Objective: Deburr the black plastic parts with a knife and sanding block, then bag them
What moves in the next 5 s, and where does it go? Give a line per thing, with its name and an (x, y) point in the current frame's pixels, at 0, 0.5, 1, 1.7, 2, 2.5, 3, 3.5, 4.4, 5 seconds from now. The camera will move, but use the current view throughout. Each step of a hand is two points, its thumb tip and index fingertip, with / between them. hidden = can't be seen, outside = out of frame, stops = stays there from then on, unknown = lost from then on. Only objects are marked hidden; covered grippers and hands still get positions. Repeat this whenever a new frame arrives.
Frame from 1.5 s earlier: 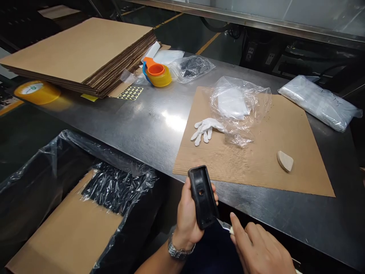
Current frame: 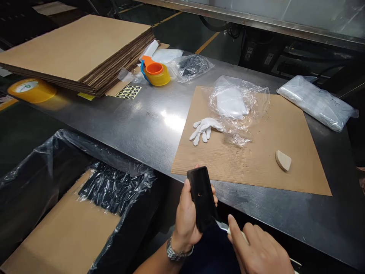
black rectangular plastic part: (202, 199) (205, 198) (207, 199) (210, 200) (207, 197) (212, 199) (221, 206) (225, 224) (227, 220) (227, 220)
metal utility knife: (230, 231) (233, 227) (232, 227) (233, 227) (231, 232) (255, 166) (265, 163) stops
left hand: (191, 178)/(209, 174) (197, 177)/(217, 189) (200, 176)/(217, 187) (203, 177)/(217, 180) (198, 175)/(214, 175) (207, 177)/(223, 189) (219, 187)/(232, 201) (219, 192)/(240, 218) (221, 194)/(234, 203) (220, 194)/(233, 196)
right hand: (233, 232)/(230, 217) (240, 231)/(235, 228) (237, 230)/(239, 239) (235, 230)/(240, 239) (228, 225)/(227, 248) (256, 168)/(253, 163) (209, 235)/(207, 226) (228, 188)/(221, 185) (237, 190)/(229, 189) (234, 200)/(229, 197)

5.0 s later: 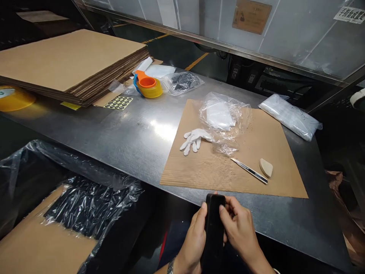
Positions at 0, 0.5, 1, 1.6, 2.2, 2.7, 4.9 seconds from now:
black rectangular plastic part: (214, 228) (209, 217) (209, 211) (222, 203) (223, 205) (223, 207) (219, 171)
left hand: (208, 202)/(221, 204) (200, 190)/(217, 202) (199, 186)/(217, 199) (207, 209)/(216, 193) (210, 216)/(219, 197) (212, 211)/(219, 197) (208, 149)/(211, 155)
right hand: (221, 207)/(217, 204) (211, 237)/(213, 195) (217, 216)/(213, 189) (222, 186)/(221, 181) (223, 190)/(224, 183) (222, 193)/(226, 182) (221, 127)/(223, 126)

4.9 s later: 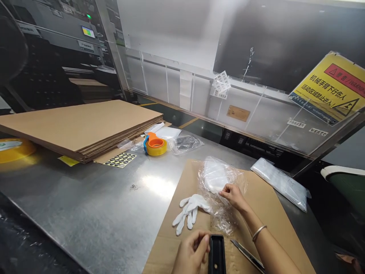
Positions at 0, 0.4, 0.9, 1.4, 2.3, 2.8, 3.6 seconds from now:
black rectangular plastic part: (217, 257) (217, 257) (217, 257) (217, 257) (217, 257) outside outside
small clear plastic bag: (217, 184) (219, 189) (223, 196) (220, 218) (204, 234) (203, 249) outside
left hand: (210, 234)/(211, 240) (217, 203)/(223, 201) (227, 194)/(227, 203) (215, 216)/(221, 210) (194, 243)/(196, 245) (199, 261)/(204, 258) outside
right hand: (219, 193)/(220, 190) (222, 193)/(221, 191) (226, 196)/(227, 200) (224, 218)/(222, 220) (230, 232)/(230, 232) outside outside

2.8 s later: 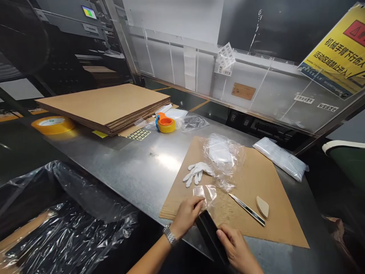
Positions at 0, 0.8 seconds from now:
black rectangular plastic part: (212, 237) (210, 224)
small clear plastic bag: (205, 195) (206, 206)
left hand: (202, 201)/(206, 201) (200, 216)/(206, 218)
right hand: (218, 230)/(221, 244) (218, 212)/(221, 226)

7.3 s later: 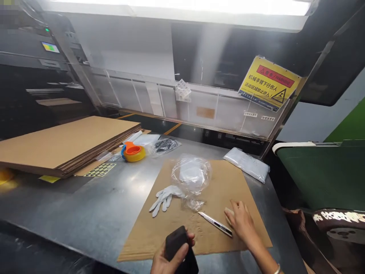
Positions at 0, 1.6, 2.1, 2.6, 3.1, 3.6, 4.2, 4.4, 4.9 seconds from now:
black rectangular plastic part: (181, 252) outside outside outside outside outside outside outside outside
beige wedge sanding block: (234, 209) outside outside outside outside (206, 249) (232, 215) stops
left hand: (190, 245)/(187, 234) (166, 236)/(181, 236) (156, 255)/(180, 244) (157, 248)/(177, 240) (162, 242)/(170, 240) (156, 243)/(166, 236) (166, 273)/(169, 269) outside/(169, 269) (155, 268)/outside
right hand: (226, 215)/(226, 208) outside/(186, 267) outside/(168, 261) outside outside (207, 252)/(207, 233) (211, 222)/(214, 217) (213, 221)/(215, 222) (213, 222)/(214, 223)

